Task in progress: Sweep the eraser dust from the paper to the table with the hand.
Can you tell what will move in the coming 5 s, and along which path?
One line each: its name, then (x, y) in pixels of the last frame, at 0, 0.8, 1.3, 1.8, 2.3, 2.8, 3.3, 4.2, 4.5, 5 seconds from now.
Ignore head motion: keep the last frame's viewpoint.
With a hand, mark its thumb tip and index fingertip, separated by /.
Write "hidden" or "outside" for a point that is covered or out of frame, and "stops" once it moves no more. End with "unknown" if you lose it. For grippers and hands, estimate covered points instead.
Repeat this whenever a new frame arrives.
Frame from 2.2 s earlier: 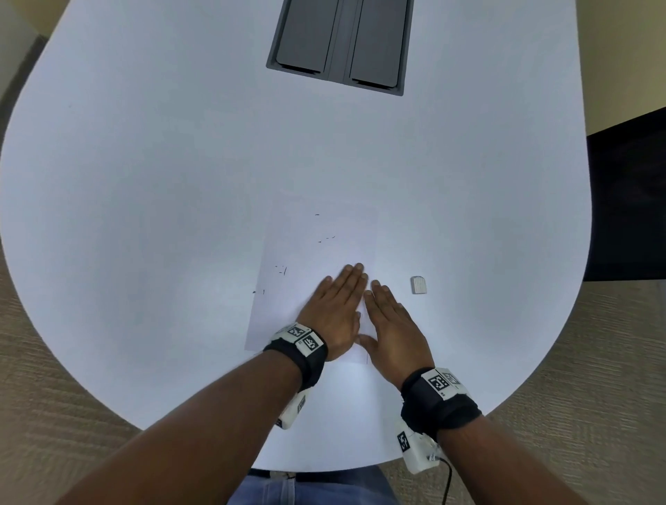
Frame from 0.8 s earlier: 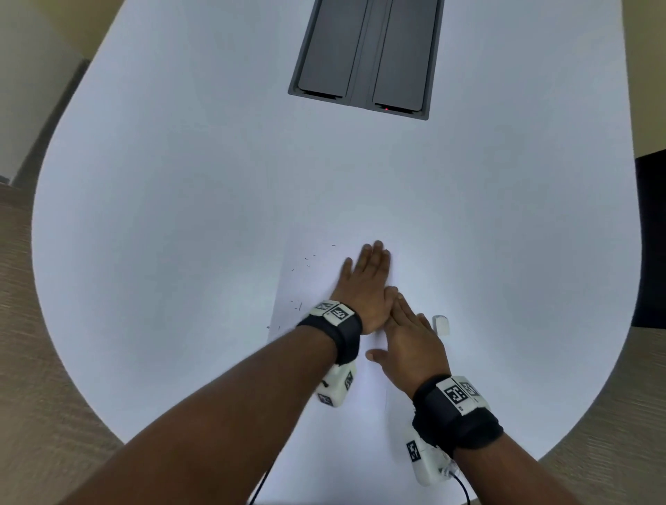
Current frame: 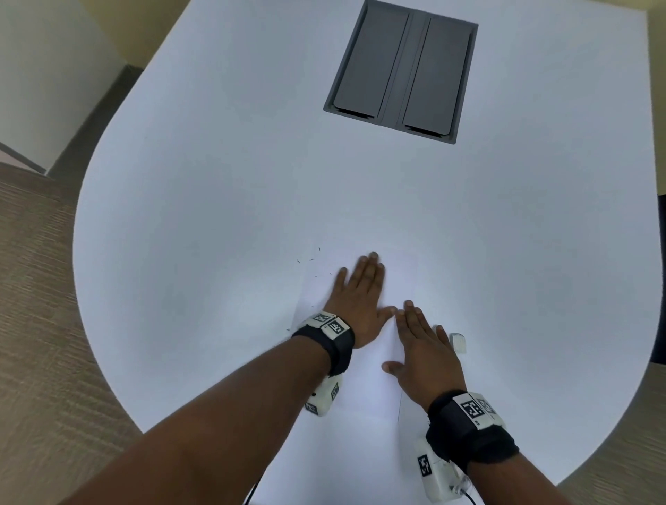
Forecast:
dark eraser dust: (309, 266) (309, 266) (315, 306) (302, 273) (293, 263) (287, 272) stops
left hand: (389, 304)/(375, 263) (381, 341)/(371, 296) (313, 279)/(293, 242) (353, 370)/(356, 322) (332, 328)/(321, 283) (321, 351)/(317, 303) (314, 394)/(316, 342) (359, 369)/(362, 321) (355, 332)/(353, 289) (380, 324)/(379, 282)

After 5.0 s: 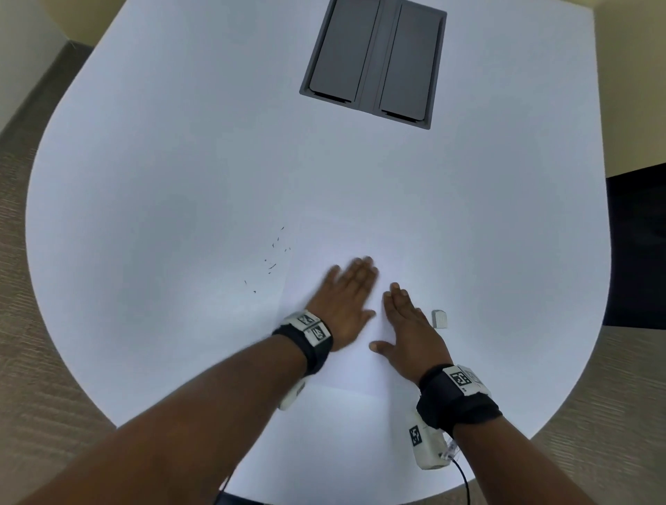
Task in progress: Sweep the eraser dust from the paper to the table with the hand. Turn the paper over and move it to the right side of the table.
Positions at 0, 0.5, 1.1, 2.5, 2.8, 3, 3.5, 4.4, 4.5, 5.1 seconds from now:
white sheet of paper: (341, 302) (341, 302) (341, 302) (328, 304) (329, 305) (330, 306) (335, 302) (472, 257) (494, 258) (529, 251)
left hand: (367, 306)/(364, 265) (318, 254)/(297, 218) (326, 282)/(316, 242) (272, 363)/(268, 341) (271, 363)/(268, 339) (271, 361)/(269, 339) (280, 351)/(269, 341) (389, 310)/(386, 302) (419, 295)/(418, 293) (468, 280)/(467, 275)
right hand: (372, 339)/(389, 289) (374, 338)/(389, 289) (374, 339)/(389, 290) (350, 377)/(371, 382) (360, 380)/(370, 384) (363, 383)/(370, 387) (378, 367)/(373, 374) (523, 347)/(524, 335) (546, 341)/(551, 330) (565, 324)/(565, 318)

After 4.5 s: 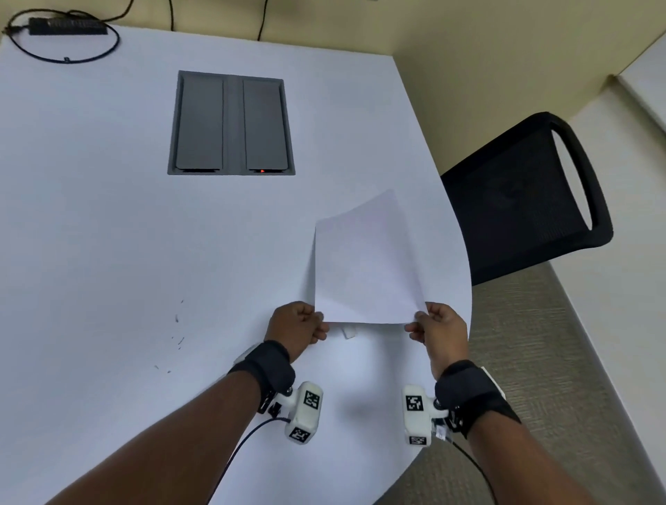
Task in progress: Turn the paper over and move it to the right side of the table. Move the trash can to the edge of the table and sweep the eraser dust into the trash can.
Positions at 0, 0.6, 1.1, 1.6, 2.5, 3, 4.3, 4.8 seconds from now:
white sheet of paper: (366, 266) (397, 249) stops
left hand: (317, 318)/(316, 316) (360, 289)/(356, 285) (365, 290)/(358, 291) (365, 309)/(359, 307) unknown
right hand: (421, 317)/(422, 307) (441, 296)/(440, 291) (436, 296)/(438, 295) (431, 303)/(447, 305) unknown

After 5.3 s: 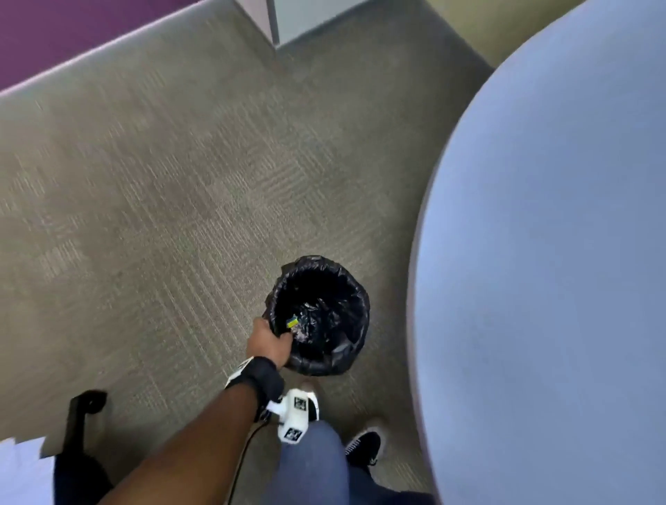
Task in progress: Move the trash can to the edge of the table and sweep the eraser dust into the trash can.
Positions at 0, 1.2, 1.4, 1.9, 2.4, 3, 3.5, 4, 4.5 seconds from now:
dark eraser dust: outside outside outside outside (650, 414) (548, 400) (606, 406) (516, 389) (476, 376)

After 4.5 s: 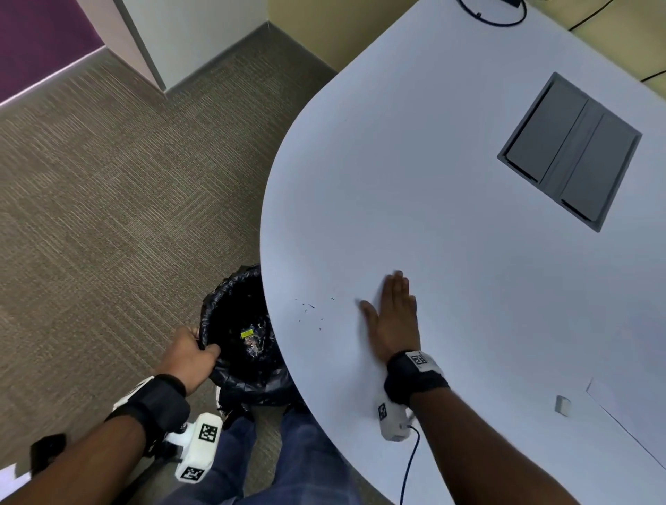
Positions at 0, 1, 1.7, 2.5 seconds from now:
dark eraser dust: (310, 306) (275, 318) hidden hidden
right hand: (364, 301)/(392, 278) (252, 364)/(268, 324) (245, 349)/(253, 310) (220, 384)/(218, 346)

